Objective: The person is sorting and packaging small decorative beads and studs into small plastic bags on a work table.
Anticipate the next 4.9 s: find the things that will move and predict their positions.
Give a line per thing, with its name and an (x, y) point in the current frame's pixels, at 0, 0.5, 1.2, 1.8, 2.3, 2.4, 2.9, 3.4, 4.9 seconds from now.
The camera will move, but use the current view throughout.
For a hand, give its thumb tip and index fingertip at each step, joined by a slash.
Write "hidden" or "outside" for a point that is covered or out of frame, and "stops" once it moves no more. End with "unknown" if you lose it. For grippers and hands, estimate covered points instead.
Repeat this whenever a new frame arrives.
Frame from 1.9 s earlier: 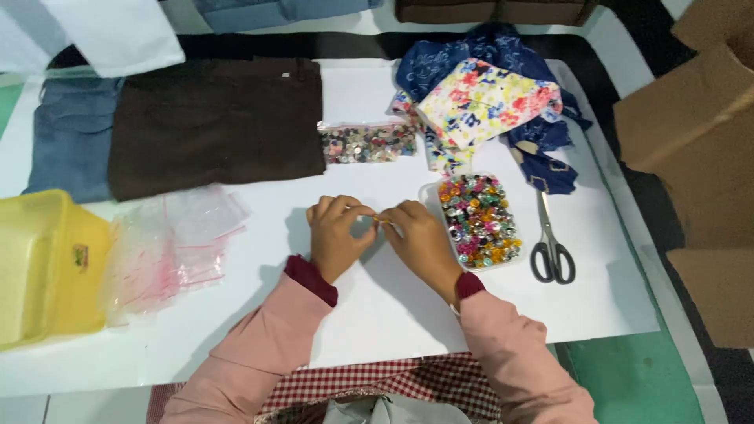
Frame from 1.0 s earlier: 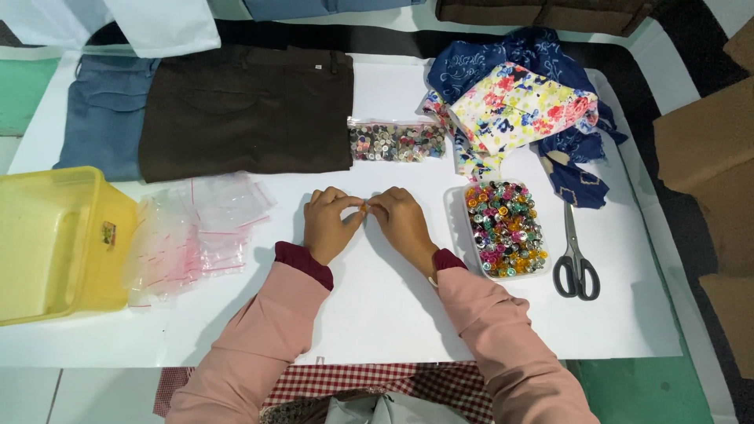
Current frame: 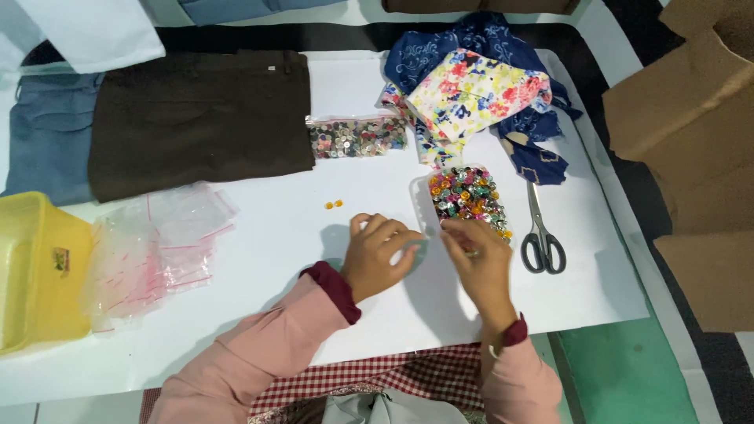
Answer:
left hand: (412, 247)/(420, 239) (476, 241)/(477, 236) (479, 241)/(476, 236) (483, 242)/(481, 234) (476, 242)/(473, 235) (476, 241)/(473, 233) (482, 236)/(479, 230) (419, 222)/(419, 212) (339, 221)/(340, 216)
right hand: (441, 234)/(440, 224) (500, 237)/(502, 228) (492, 237)/(496, 229) (490, 238)/(493, 232) (490, 240)/(493, 232) (489, 240)/(493, 233) (491, 240)/(493, 232) (452, 217)/(450, 208) (353, 218)/(350, 200)

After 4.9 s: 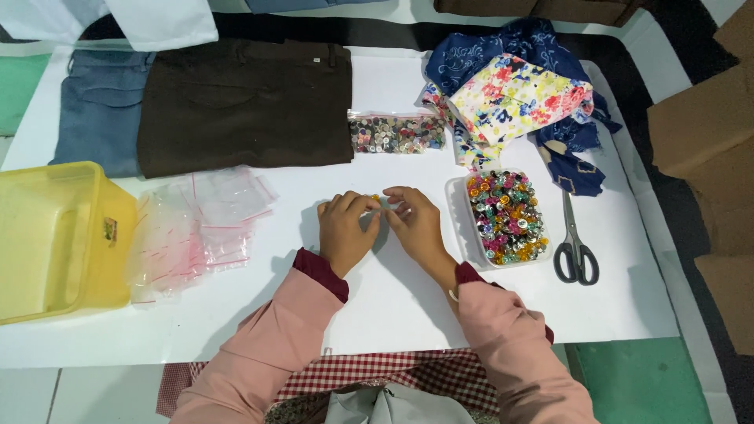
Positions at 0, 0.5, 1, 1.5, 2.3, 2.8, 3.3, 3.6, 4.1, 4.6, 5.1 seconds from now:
orange bead: hidden hidden hidden hidden hidden (396, 219) (365, 212) (364, 211) (370, 212) stops
orange bead: hidden hidden hidden hidden (528, 248) (441, 228) (384, 209) stops
left hand: (374, 214)/(376, 209) (460, 260)/(464, 252) (505, 259)/(508, 253) (519, 255)/(516, 247) (522, 246)/(514, 240) (393, 222)/(389, 216) (362, 216)/(359, 213) (361, 213)/(355, 211) (363, 218)/(362, 214) (428, 219)/(433, 213) (502, 209)/(501, 198)
right hand: (388, 212)/(387, 194) (501, 235)/(505, 225) (531, 261)/(528, 253) (535, 255)/(535, 244) (533, 246)/(539, 241) (439, 236)/(442, 227) (387, 216)/(387, 205) (382, 214)/(382, 204) (388, 215)/(383, 202) (467, 205)/(466, 184) (521, 215)/(525, 200)

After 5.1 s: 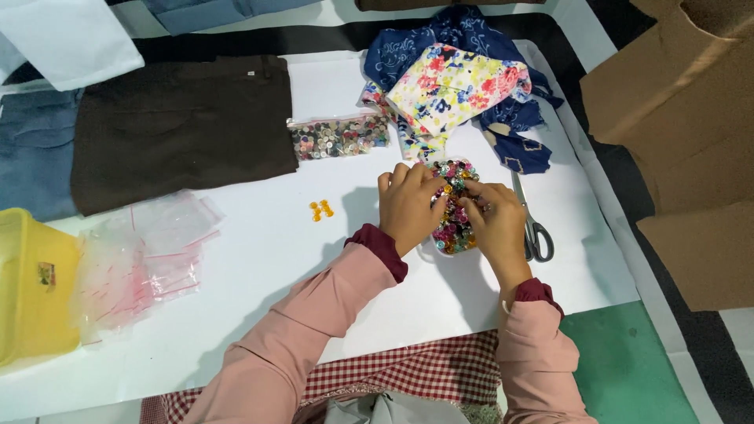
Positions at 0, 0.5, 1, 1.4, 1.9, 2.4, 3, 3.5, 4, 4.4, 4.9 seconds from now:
orange bead: hidden hidden (447, 194) (447, 193) (361, 213) (317, 227) (322, 225) stops
left hand: (443, 197)/(441, 187) (447, 195)/(447, 188) (450, 196)/(448, 190) (451, 198)/(447, 190) (362, 219)/(356, 214) (313, 228)/(308, 227) (317, 229)/(310, 224) (302, 228)/(296, 222) (170, 248)/(163, 233) (163, 236)/(158, 215) (144, 227)/(137, 232)
right hand: (465, 200)/(466, 185) (462, 200)/(463, 189) (463, 198)/(463, 193) (463, 197)/(463, 192) (404, 205)/(401, 200) (342, 225)/(338, 208) (343, 224)/(336, 204) (342, 222)/(334, 204) (234, 246)/(219, 238) (189, 233)/(176, 204) (168, 246)/(168, 213)

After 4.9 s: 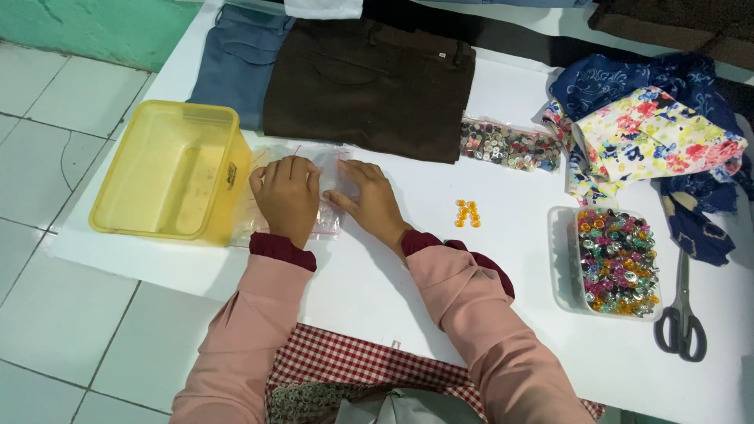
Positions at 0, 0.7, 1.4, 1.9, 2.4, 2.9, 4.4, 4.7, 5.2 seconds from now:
small clear zip bag: (330, 174) (331, 178) (336, 173) (435, 159) (464, 184) (467, 191) (462, 195) (459, 187) (458, 186)
left hand: (314, 167)/(310, 169) (330, 183)/(325, 171) (313, 162)/(315, 160) (414, 169)/(417, 160) (451, 185)/(448, 175) (460, 188)/(461, 187) (466, 207)/(465, 179) (467, 198)/(455, 175) (468, 196)/(454, 172)
right hand: (330, 192)/(339, 163) (336, 200)/(338, 168) (326, 197)/(343, 149) (445, 171)/(451, 165) (489, 184)/(485, 174) (480, 189)/(474, 181) (475, 190)/(473, 182) (481, 197)/(475, 189) (475, 204)/(464, 195)

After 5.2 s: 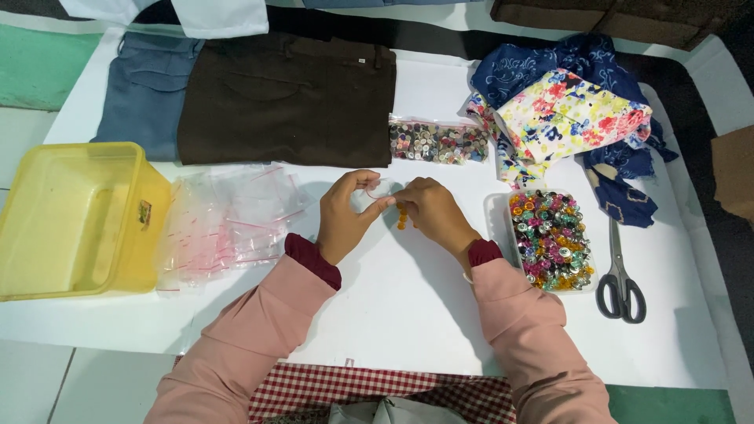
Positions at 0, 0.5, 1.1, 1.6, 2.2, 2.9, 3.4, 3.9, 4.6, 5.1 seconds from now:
orange bead: (401, 226) (401, 226) (401, 226) (401, 226) (401, 226) (401, 226) (401, 226) (401, 226) (407, 174) hidden
left hand: (393, 199)/(375, 177) (396, 201)/(378, 178) (397, 206)/(384, 182) (397, 203)/(380, 180) (397, 204)/(380, 180) (403, 212)/(390, 184) (398, 207)/(384, 182) (394, 201)/(374, 177) (400, 207)/(382, 181) (398, 209)/(383, 181)
right hand: (407, 204)/(395, 198) (408, 185)/(400, 177) (387, 196)/(383, 186) (414, 205)/(414, 199) (414, 217)/(413, 209) (391, 193)/(394, 182) (395, 198)/(395, 193) (408, 234)/(405, 217) (404, 181)/(410, 169) (390, 191)/(394, 177)

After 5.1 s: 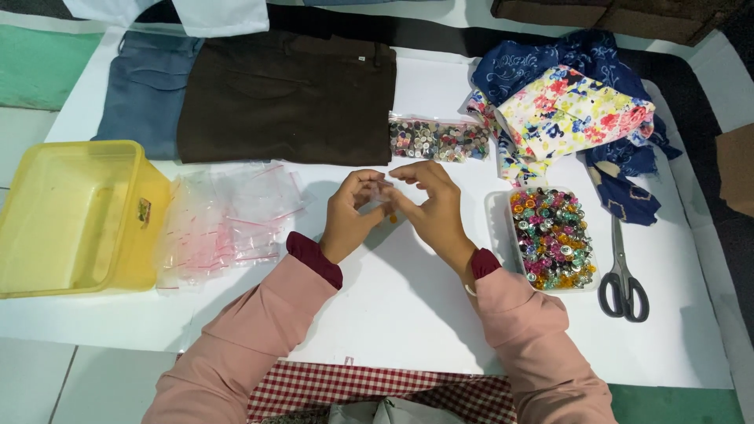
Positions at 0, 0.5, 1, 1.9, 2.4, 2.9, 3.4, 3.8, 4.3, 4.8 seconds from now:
small clear zip bag: (378, 194) (374, 188) (376, 188) (384, 195) (387, 207) (388, 213) (299, 231) (51, 240) (72, 258) hidden
left hand: (397, 206)/(381, 179) (389, 194)/(372, 170) (391, 195)/(376, 168) (394, 200)/(388, 176) (378, 185)/(386, 170) (383, 191)/(386, 191) (273, 214)/(272, 207) (1, 234)/outside (38, 273)/(39, 255) (72, 268)/(78, 273)
right hand: (388, 189)/(392, 174) (388, 218)/(390, 207) (403, 208)/(400, 202) (387, 189)/(386, 173) (389, 190)/(390, 187) (390, 190)/(400, 151) (313, 239)/(322, 187) (86, 242)/(88, 231) (117, 249)/(114, 259) (116, 264)/(121, 250)

